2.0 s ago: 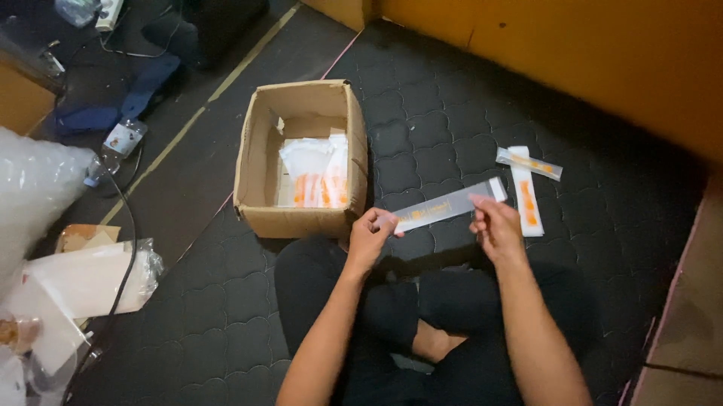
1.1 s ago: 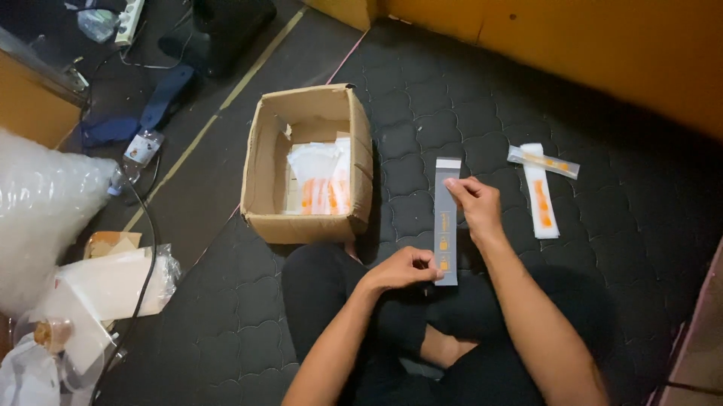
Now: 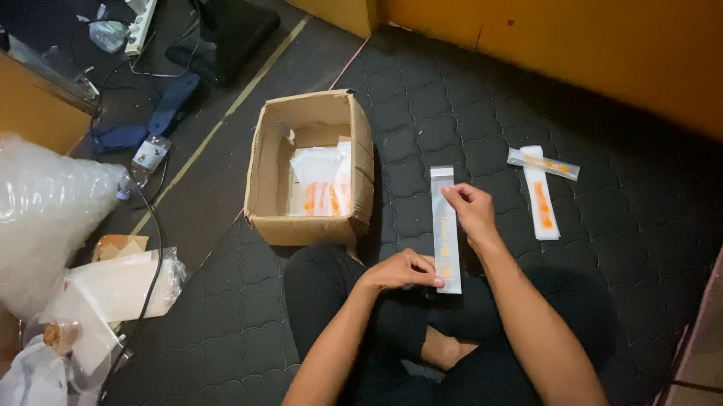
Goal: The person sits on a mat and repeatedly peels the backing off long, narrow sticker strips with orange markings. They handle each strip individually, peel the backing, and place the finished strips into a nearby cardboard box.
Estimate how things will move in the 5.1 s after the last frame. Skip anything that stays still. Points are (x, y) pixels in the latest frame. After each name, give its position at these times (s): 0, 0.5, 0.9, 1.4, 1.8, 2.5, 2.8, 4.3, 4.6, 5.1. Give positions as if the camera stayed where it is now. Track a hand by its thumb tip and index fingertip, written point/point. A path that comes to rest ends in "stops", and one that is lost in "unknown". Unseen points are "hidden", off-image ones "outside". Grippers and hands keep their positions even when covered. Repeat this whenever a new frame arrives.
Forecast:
clear plastic sleeve with orange print: (445, 230) (438, 227) (456, 235) (451, 233) (440, 218) (429, 217) (425, 219) (418, 218) (411, 209) (412, 218)
left hand: (440, 289)/(435, 290) (438, 285)/(435, 285) (430, 233)/(428, 230) (435, 188)/(434, 187) (436, 189)/(437, 187) (427, 174)/(426, 174) (422, 176)/(420, 174) (407, 179)/(409, 179) (411, 191)/(411, 193) (405, 207)/(412, 211)
right hand: (443, 190)/(442, 196) (449, 188)/(443, 193) (445, 194)/(440, 195) (439, 192)/(432, 199) (436, 199)/(422, 213) (427, 262)/(410, 271) (427, 263)/(409, 274) (426, 263)/(422, 263) (427, 254)/(425, 249) (523, 174)/(518, 160)

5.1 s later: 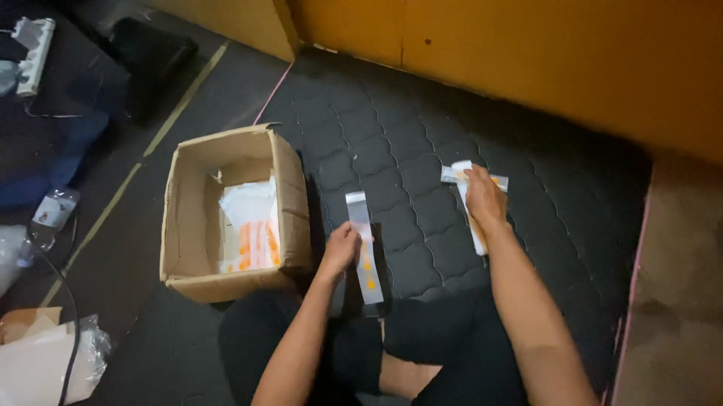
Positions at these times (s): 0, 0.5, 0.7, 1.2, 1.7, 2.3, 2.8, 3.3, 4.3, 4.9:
clear plastic sleeve with orange print: (365, 248) (366, 264) (383, 266) (464, 215) (475, 216) stops
narrow clear packet with orange print: (473, 178) (473, 187) (482, 185) (502, 180) (490, 182) (477, 187) (484, 183) stops
clear plastic sleeve with orange print: hidden hidden hidden hidden hidden hidden hidden hidden (231, 185) (362, 254)
left hand: (358, 235)/(366, 238) (362, 253)/(362, 249) (377, 255)/(377, 251) (455, 202)/(448, 198) (465, 202)/(446, 172) (367, 219)/(372, 210) (221, 190)/(224, 185) (284, 230)/(273, 220) (213, 203)/(218, 201) (355, 279)/(353, 274)
right hand: (471, 186)/(465, 172) (467, 195)/(470, 185) (476, 192)/(484, 184) (495, 185)/(503, 175) (486, 188)/(486, 175) (463, 193)/(466, 175) (259, 221)/(257, 214) (273, 237)/(289, 229) (234, 191)/(239, 189) (349, 234)/(347, 233)

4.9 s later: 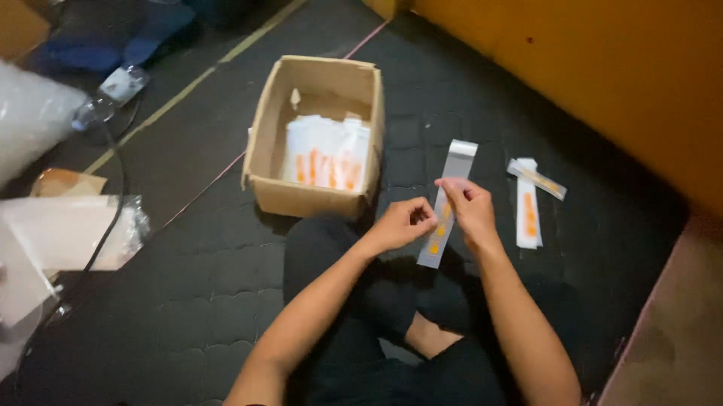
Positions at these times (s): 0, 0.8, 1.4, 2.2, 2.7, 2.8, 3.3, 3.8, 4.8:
clear plastic sleeve with orange print: (447, 204) (444, 235) (446, 238) (430, 234) (437, 233) (437, 233) (429, 231) (448, 213) (465, 210)
left hand: (433, 225)/(432, 221) (447, 215)/(446, 215) (444, 210)/(442, 208) (435, 193)/(432, 195) (445, 192)/(441, 195) (444, 190)/(440, 194) (437, 192)/(434, 194) (420, 180)/(421, 187) (417, 203)/(416, 209)
right hand: (442, 183)/(438, 183) (441, 222)/(439, 226) (440, 227)/(437, 228) (413, 273)/(400, 283) (420, 269)/(406, 278) (420, 269)/(406, 278) (414, 271)/(400, 283) (474, 250)/(459, 244) (501, 214)/(500, 216)

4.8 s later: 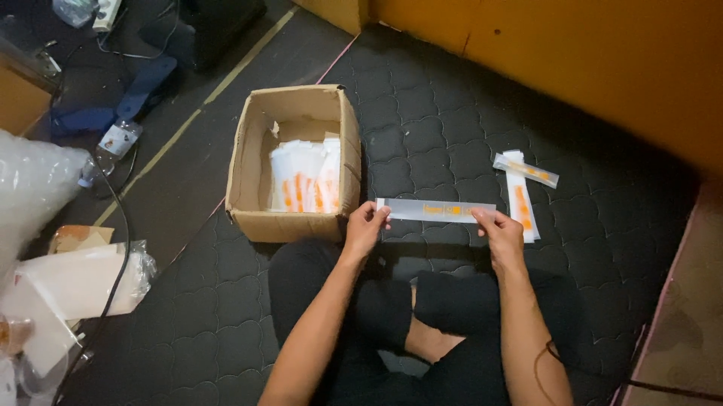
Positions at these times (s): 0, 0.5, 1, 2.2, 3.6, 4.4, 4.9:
clear plastic sleeve with orange print: (436, 211) (436, 212) (437, 213) (432, 243) (421, 230) (433, 212) (434, 217)
left hand: (388, 209)/(387, 215) (389, 209)/(388, 216) (392, 211)/(389, 217) (426, 190)/(426, 192) (423, 180)/(423, 178) (401, 172)/(402, 173) (374, 221)/(378, 221)
right hand: (472, 211)/(472, 213) (473, 211)/(474, 211) (475, 211)/(476, 212) (426, 196)/(422, 197) (421, 264)/(404, 276) (463, 241)/(454, 244) (473, 215)/(475, 215)

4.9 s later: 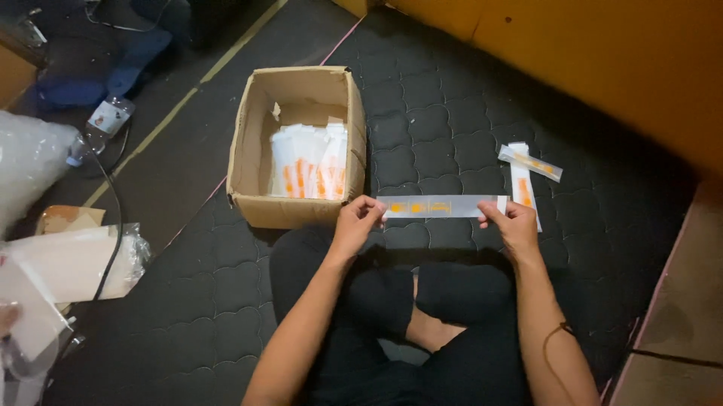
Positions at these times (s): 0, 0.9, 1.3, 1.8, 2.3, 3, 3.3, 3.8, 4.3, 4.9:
left hand: (380, 209)/(384, 209) (390, 204)/(391, 205) (390, 206)/(391, 206) (391, 208)/(391, 206) (421, 257)/(427, 238) (440, 261)/(441, 252) (440, 262)/(441, 251) (437, 266)/(442, 252) (432, 263)/(426, 208) (433, 242)/(464, 212)
right hand: (480, 205)/(482, 206) (482, 209)/(483, 207) (482, 212)/(479, 206) (484, 214)/(484, 203) (474, 168)/(492, 147) (451, 159)/(466, 155) (453, 160)/(463, 155) (453, 166)/(456, 157) (453, 163)/(456, 155) (461, 193)/(451, 191)

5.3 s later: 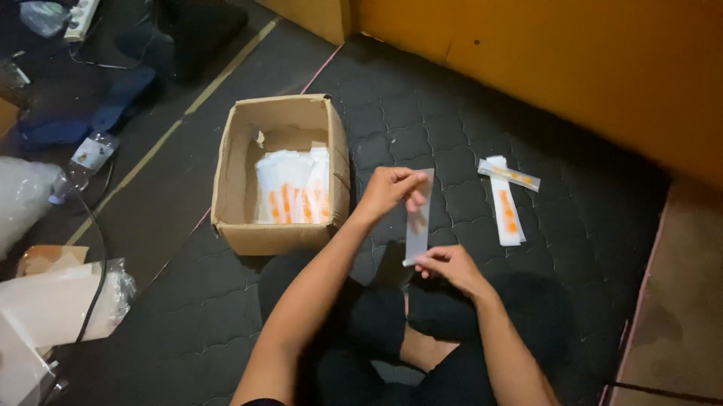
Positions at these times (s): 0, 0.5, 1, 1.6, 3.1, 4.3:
clear plastic sleeve with orange print: (419, 219) (408, 239) (406, 239) (407, 232) (432, 220) (456, 233)
left hand: (423, 177)/(427, 180) (412, 191)/(410, 191) (409, 190)/(408, 195) (413, 197)/(412, 198) (380, 219)/(379, 216) (405, 229)/(406, 226)
right hand: (417, 262)/(417, 267) (409, 278)/(416, 286) (406, 271)/(401, 267) (400, 213)/(395, 216) (476, 221)/(478, 219) (408, 227)/(407, 233)

